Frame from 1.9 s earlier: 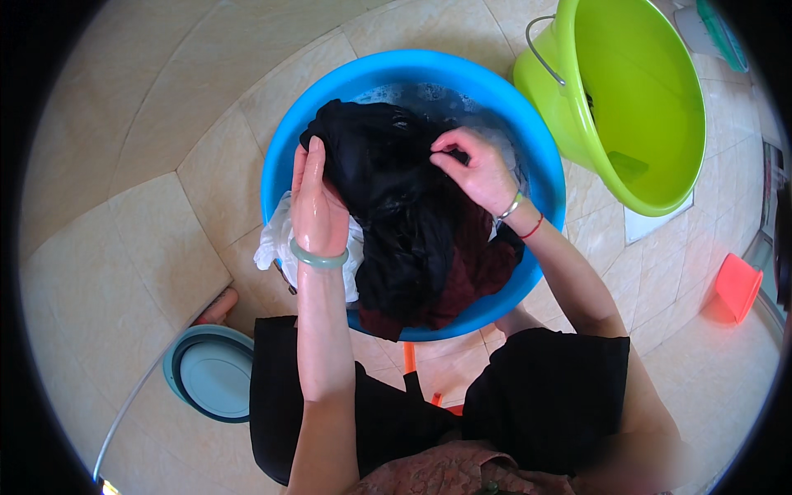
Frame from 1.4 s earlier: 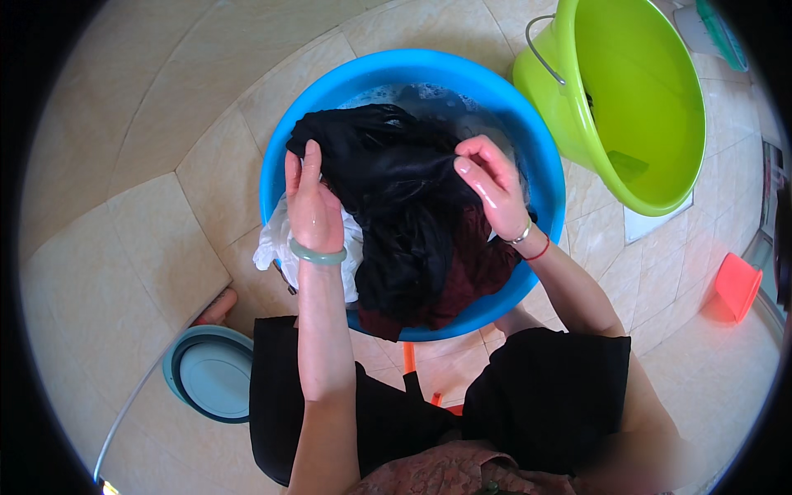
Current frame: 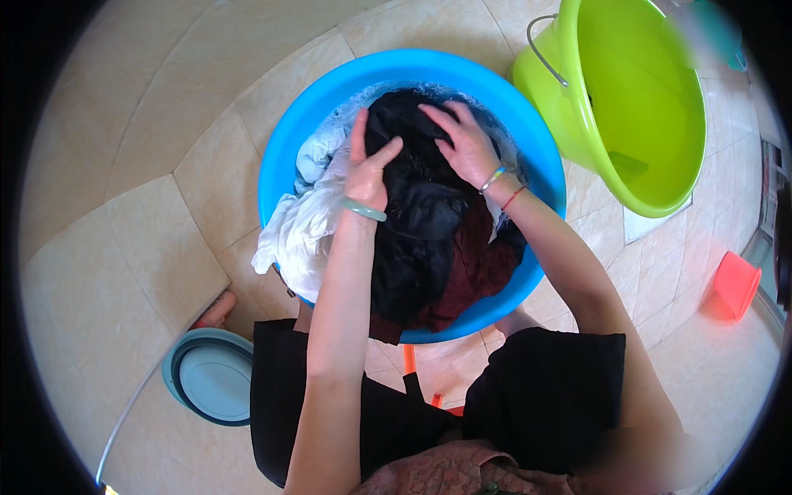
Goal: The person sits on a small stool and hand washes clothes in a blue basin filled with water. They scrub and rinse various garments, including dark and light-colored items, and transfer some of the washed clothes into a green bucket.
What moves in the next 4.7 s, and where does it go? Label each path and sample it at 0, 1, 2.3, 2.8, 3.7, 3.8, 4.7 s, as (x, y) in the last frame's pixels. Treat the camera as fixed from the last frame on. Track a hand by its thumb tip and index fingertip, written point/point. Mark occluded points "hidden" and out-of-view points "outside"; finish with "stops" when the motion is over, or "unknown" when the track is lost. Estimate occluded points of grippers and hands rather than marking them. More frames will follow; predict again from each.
black garment: (408, 139) (419, 173) (418, 152) (419, 151) (407, 165) (413, 153) (421, 193)
left hand: (403, 144)/(368, 104) (380, 153)/(400, 118) (401, 151)/(377, 129) (404, 151)/(380, 127) (380, 138)/(377, 128) (382, 141)/(381, 126) (374, 159)/(399, 170)
right hand: (440, 141)/(425, 107) (356, 248)/(376, 236) (437, 135)/(447, 116) (441, 134)/(444, 114) (415, 159)/(415, 150) (401, 190)/(398, 180) (389, 173)/(403, 179)

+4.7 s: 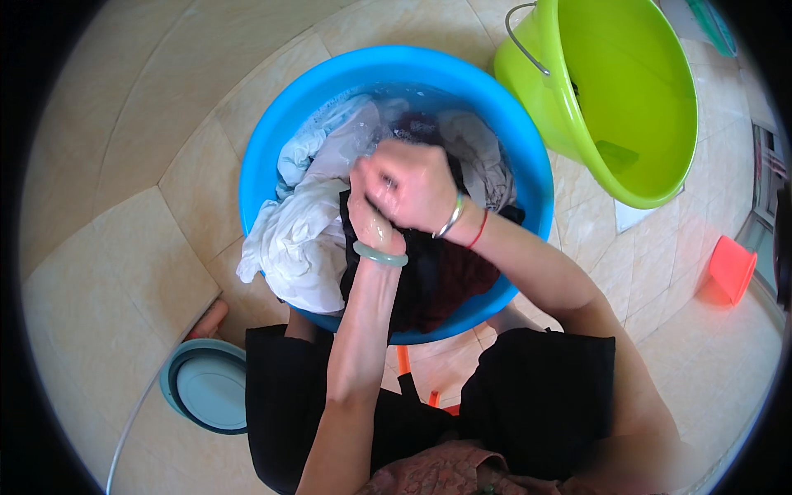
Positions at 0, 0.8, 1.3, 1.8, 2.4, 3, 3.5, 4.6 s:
black garment: (402, 192) (396, 141) (404, 175) (392, 186) (402, 169) (409, 187) (396, 151) (404, 196)
left hand: (353, 159)/(379, 169) (347, 133)/(351, 120) (337, 144)/(384, 130) (334, 180)/(369, 155) (388, 230)/(366, 201) (337, 172)/(341, 150) (389, 148)/(362, 119) (360, 168)/(379, 161)
right hand: (367, 173)/(382, 179) (371, 192)/(367, 181) (333, 253)/(360, 243) (397, 104)/(419, 103) (431, 179)/(420, 138) (466, 210)/(459, 182) (433, 135)/(413, 109) (366, 165)/(380, 170)

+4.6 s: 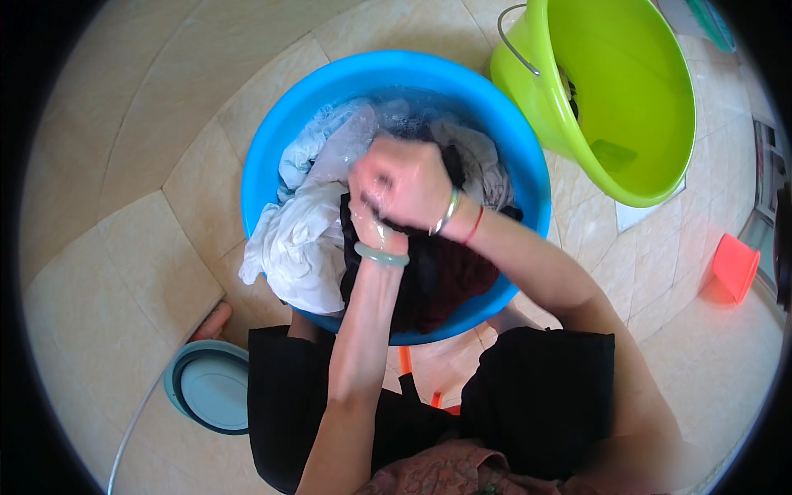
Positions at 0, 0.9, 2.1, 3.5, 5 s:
black garment: (402, 198) (412, 164) (392, 149) (406, 201) (381, 200)
left hand: (359, 170)/(378, 164) (371, 134)/(381, 120) (340, 153)/(353, 132) (369, 170)/(389, 161) (344, 179)/(371, 157)
right hand: (364, 167)/(379, 173) (370, 252)/(377, 240) (423, 129)/(427, 104) (386, 142)/(394, 142) (352, 188)/(368, 191)

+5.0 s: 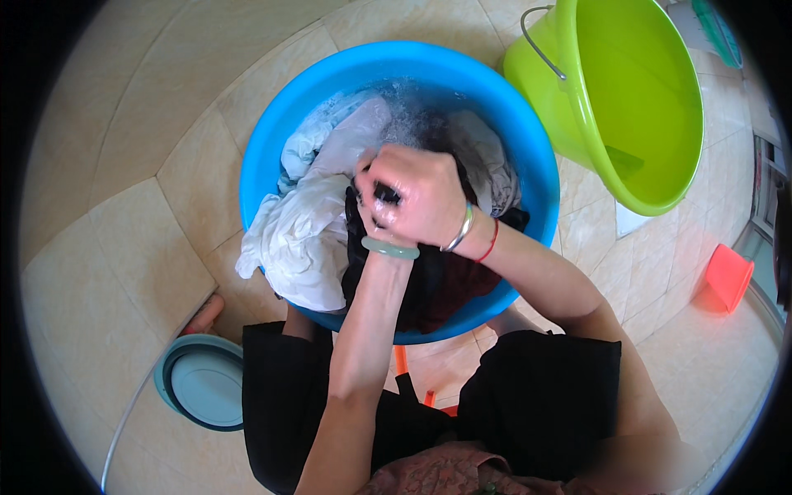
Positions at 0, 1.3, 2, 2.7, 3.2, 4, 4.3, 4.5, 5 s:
black garment: (391, 196) (391, 183) (371, 172) (427, 154) (421, 149) (415, 128) (394, 181) (381, 184) (368, 198)
left hand: (351, 172)/(380, 150) (427, 183)/(419, 132) (323, 175)/(342, 147) (355, 184)/(347, 159) (381, 130)/(383, 128) (402, 133)/(395, 111) (350, 121)/(392, 106) (360, 127)/(406, 120) (356, 146)/(380, 156)
right hand: (364, 182)/(380, 186) (453, 154)/(456, 157) (447, 149)/(450, 142) (520, 110)/(498, 102) (446, 159)/(457, 107) (422, 131)/(421, 109) (382, 284)/(359, 262) (359, 297)/(332, 264) (358, 234)/(374, 222)

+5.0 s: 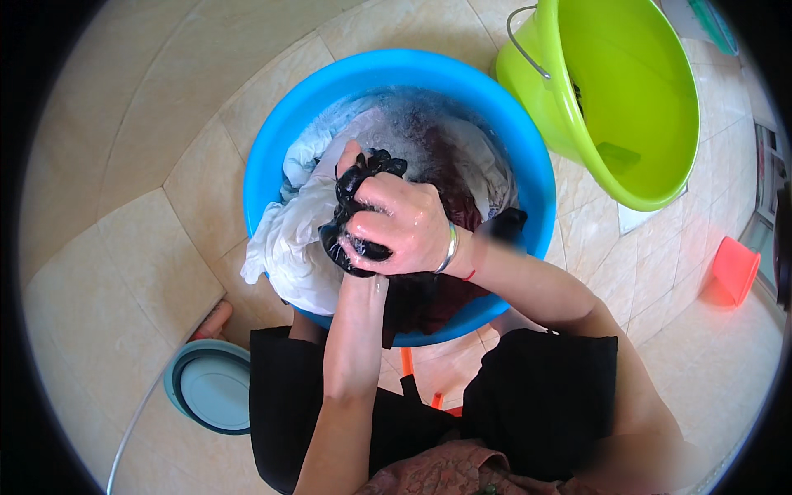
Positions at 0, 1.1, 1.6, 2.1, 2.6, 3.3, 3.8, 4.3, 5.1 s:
black garment: (361, 204) (402, 147) (406, 142) (384, 186) (413, 190) (424, 198) (421, 192) (434, 219) (422, 275)
left hand: (350, 155)/(373, 163) (391, 158)/(366, 138) (383, 156)/(365, 141) (345, 152)/(391, 151) (370, 188)/(393, 169) (368, 179)/(403, 157) (402, 184)/(372, 163) (463, 233)/(462, 226) (483, 328)/(481, 322)
right hand: (353, 239)/(367, 228) (419, 148)/(428, 109) (414, 133)/(425, 110) (406, 234)/(402, 198) (437, 156)/(431, 121) (434, 157)/(430, 139) (444, 169)/(431, 144) (433, 163)/(395, 148) (352, 262)/(383, 289)

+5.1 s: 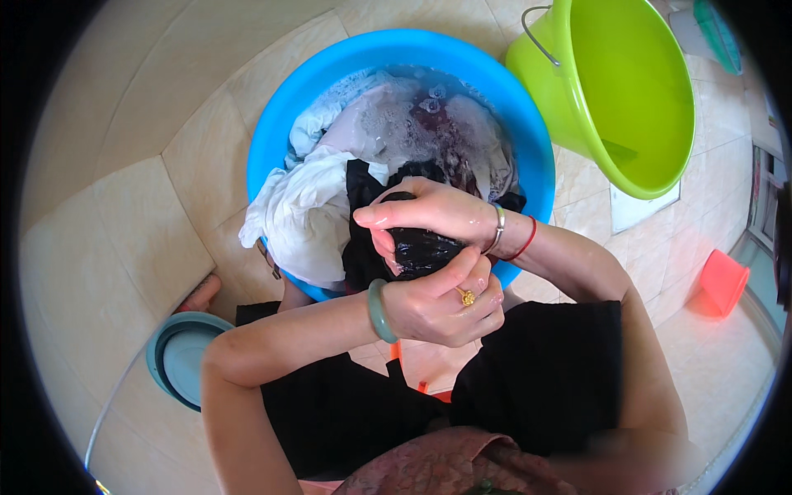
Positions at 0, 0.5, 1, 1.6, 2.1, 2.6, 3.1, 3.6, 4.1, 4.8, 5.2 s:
black garment: (423, 245) (435, 247) (430, 214) (493, 129) (606, 86) (585, 99) (585, 99) hidden hidden hidden hidden
black garment: (365, 235) (365, 235) (365, 235) (365, 235) (365, 235) (365, 235) (365, 235) (390, 225) (400, 213) (404, 231) (410, 229)
left hand: (483, 298)/(482, 291) (490, 306)/(491, 293) (481, 305)/(490, 307) (450, 119)/(475, 103) (653, 85)/(611, 56) (547, 104)/(521, 74) (365, 203)/(382, 162) (369, 199)/(377, 167) (388, 219)/(383, 178) (372, 208)/(374, 196) (395, 237)/(390, 208)
right hand: (362, 217)/(388, 249) (367, 244)/(397, 266) (393, 184)/(403, 217) (562, 83)/(521, 89) (662, 103)/(636, 102) (655, 115)/(609, 102) (455, 236)/(406, 201) (429, 213)/(420, 201) (440, 186)/(425, 172) (471, 236)/(457, 219) (483, 237)/(449, 213)

